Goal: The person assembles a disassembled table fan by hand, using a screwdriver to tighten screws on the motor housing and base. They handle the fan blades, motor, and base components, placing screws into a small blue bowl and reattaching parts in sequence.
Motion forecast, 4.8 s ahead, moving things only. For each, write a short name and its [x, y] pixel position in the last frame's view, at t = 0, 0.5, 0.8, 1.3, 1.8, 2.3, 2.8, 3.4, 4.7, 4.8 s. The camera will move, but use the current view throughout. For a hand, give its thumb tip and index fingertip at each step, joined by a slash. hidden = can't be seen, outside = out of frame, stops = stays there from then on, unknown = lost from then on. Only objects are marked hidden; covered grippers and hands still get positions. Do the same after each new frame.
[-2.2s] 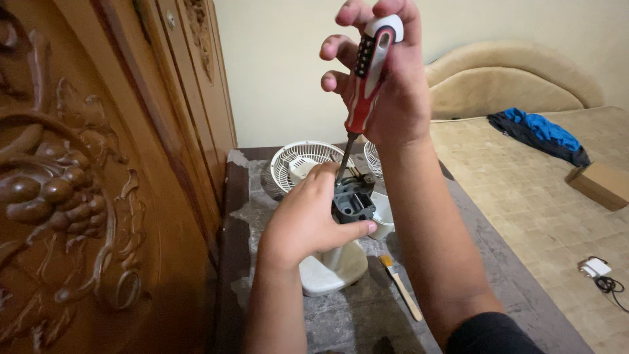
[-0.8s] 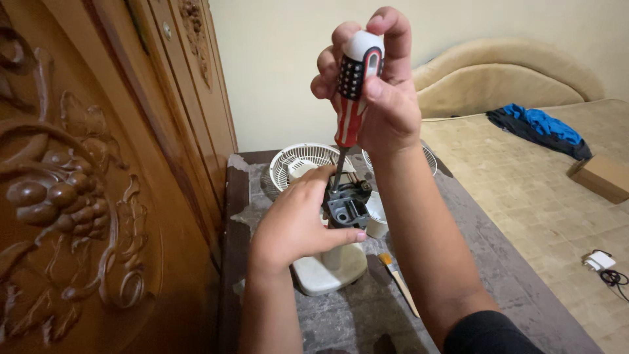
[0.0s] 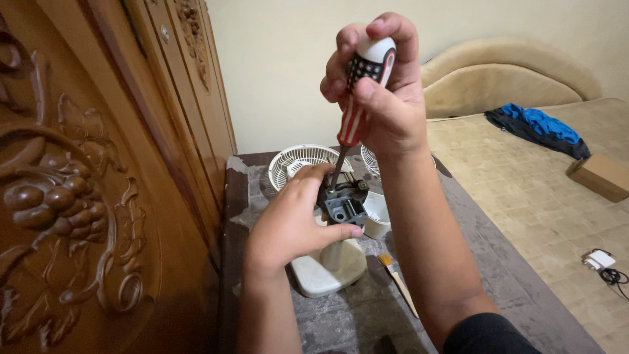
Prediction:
flag-pattern screwdriver: [354, 116] [345, 117] [352, 113] [350, 114] [350, 120] [348, 122] [353, 113] [349, 114] [347, 117] [339, 121]
right hand: [363, 87]/[374, 33] [358, 89]/[365, 33] [358, 84]/[367, 37] [371, 81]/[366, 47] [354, 95]/[360, 42] [359, 89]/[351, 42] [388, 61]/[367, 34] [373, 67]/[370, 39] [372, 65]/[366, 28] [361, 69]/[343, 31]

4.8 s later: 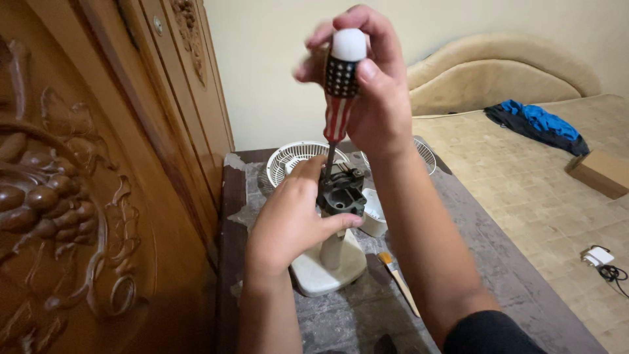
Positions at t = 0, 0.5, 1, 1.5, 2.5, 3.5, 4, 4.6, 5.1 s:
flag-pattern screwdriver: [338, 113] [341, 103] [354, 101] [366, 98] [362, 102] [341, 106] [364, 105] stops
gray fan motor assembly: [341, 193] [346, 202] stops
left hand: [363, 225]/[320, 154] [362, 236]/[327, 156] [362, 233]/[327, 153] [360, 233]/[325, 157] [361, 234]/[335, 182] [363, 226]/[336, 184] [364, 229]/[336, 176] [363, 228]/[335, 182] [364, 231]/[333, 189]
right hand: [361, 59]/[343, 21] [369, 57]/[336, 36] [350, 77]/[354, 41] [354, 87]/[367, 46] [356, 89]/[361, 64] [357, 37]/[335, 42] [396, 80]/[374, 45] [378, 83]/[369, 52] [371, 78]/[371, 53]

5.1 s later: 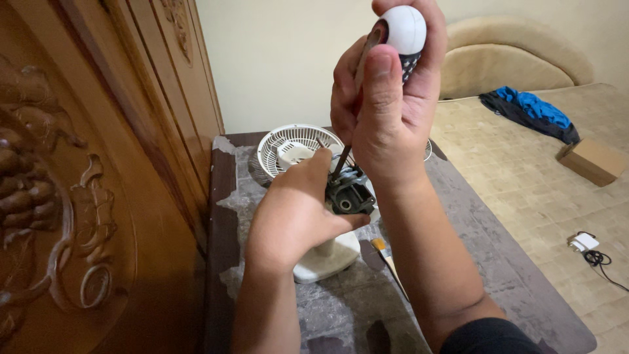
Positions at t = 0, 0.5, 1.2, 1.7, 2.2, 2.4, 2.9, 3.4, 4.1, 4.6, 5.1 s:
flag-pattern screwdriver: [374, 84] [369, 86] [394, 75] [486, 141] [464, 201] [458, 206] [457, 202] [471, 200] [455, 195] [444, 198] [443, 199]
gray fan motor assembly: [349, 193] [352, 194] [348, 177] [331, 168] [324, 161] [334, 156] [342, 157] stops
left hand: [366, 222]/[333, 178] [367, 220]/[334, 175] [372, 202]/[326, 174] [362, 181]/[323, 160] [362, 169]/[324, 152] [365, 159]/[316, 131] [441, 214]/[423, 198] [424, 195]/[418, 183] [397, 181]/[391, 177] [390, 177]/[386, 176] [402, 168]/[404, 163]
right hand: [383, 51]/[382, 23] [386, 59]/[373, 29] [378, 48]/[411, 14] [534, 101]/[525, 100] [484, 174]/[485, 177] [470, 183]/[475, 183] [472, 188]/[476, 180] [493, 180]/[492, 183] [474, 183]/[484, 189] [456, 190]/[464, 194] [456, 194]/[459, 196]

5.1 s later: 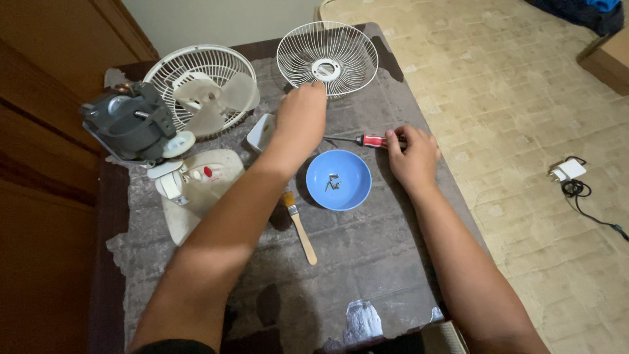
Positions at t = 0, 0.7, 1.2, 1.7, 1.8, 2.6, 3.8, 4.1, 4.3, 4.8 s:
dark gearbox cover with white pin: hidden [292, 223] [269, 257] [250, 250] [231, 240] [74, 105] [61, 97] [67, 111] [70, 110] [73, 118]
left hand: [313, 104]/[318, 96] [283, 215]/[285, 208] [271, 276]/[252, 247] [245, 281]/[216, 255] [229, 275]/[184, 252] [78, 169]/outside [83, 127]/[5, 74] [84, 133]/[29, 95] [64, 143]/[24, 105] [63, 154]/[26, 119]
right hand: [389, 134]/[395, 136] [313, 238]/[313, 198] [290, 266]/[296, 249] [282, 253]/[285, 235] [268, 239]/[270, 219] [138, 111]/[138, 77] [101, 102]/[94, 86] [110, 106]/[95, 94] [122, 109]/[101, 96] [125, 118]/[104, 106]

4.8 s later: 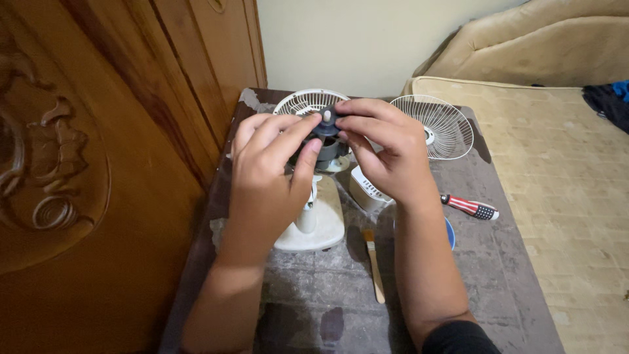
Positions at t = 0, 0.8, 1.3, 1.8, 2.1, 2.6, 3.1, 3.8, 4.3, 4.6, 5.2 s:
flag-pattern screwdriver: [455, 202] [455, 202] [455, 202] [455, 202] [455, 202] hidden hidden [459, 202] [499, 203] [474, 210] [472, 210]
gray fan motor assembly: [324, 149] [324, 149] [324, 149] [324, 149] [324, 149] [315, 155] [319, 168] [320, 160] [318, 149] [319, 147] [319, 144]
dark gearbox cover with white pin: [327, 124] [328, 119] [326, 121] [324, 132] [321, 142] [315, 160] [313, 171] [309, 174] [305, 144] [314, 138] [316, 135]
left hand: [315, 144]/[316, 118] [309, 139]/[316, 112] [308, 135]/[314, 114] [311, 152]/[313, 128] [323, 171]/[311, 142] [327, 186]/[298, 161] [325, 195]/[298, 161] [334, 198]/[303, 139] [336, 189]/[311, 131] [336, 181]/[307, 133] [337, 182]/[308, 132]
right hand: [341, 132]/[341, 122] [343, 123]/[342, 116] [344, 127]/[340, 117] [360, 147]/[338, 133] [349, 170]/[337, 149] [336, 193]/[327, 167] [434, 198]/[437, 177] [476, 216]/[475, 200] [531, 197]/[532, 184] [495, 205]/[500, 193] [492, 203]/[498, 192]

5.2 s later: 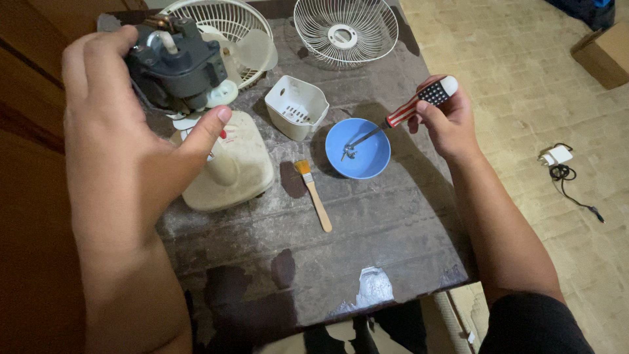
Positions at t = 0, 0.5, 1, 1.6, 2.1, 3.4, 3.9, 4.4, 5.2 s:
flag-pattern screwdriver: [399, 115] [399, 116] [391, 120] [396, 117] [409, 115] [405, 126] [402, 130] stops
small metal screw: hidden hidden hidden hidden [341, 153] [331, 168] stops
left hand: [219, 120]/[132, 49] [218, 116]/[126, 39] [220, 118]/[126, 37] [211, 110]/[107, 34] [351, 176]/[339, 157] [343, 174]/[325, 176] [340, 175]/[326, 176] stops
right hand: [419, 102]/[424, 87] [424, 105]/[429, 86] [411, 109]/[417, 94] [422, 106]/[426, 87] [449, 98]/[443, 83] [444, 108]/[438, 86] [443, 112]/[438, 87] [441, 116]/[435, 90] [444, 117]/[437, 92]

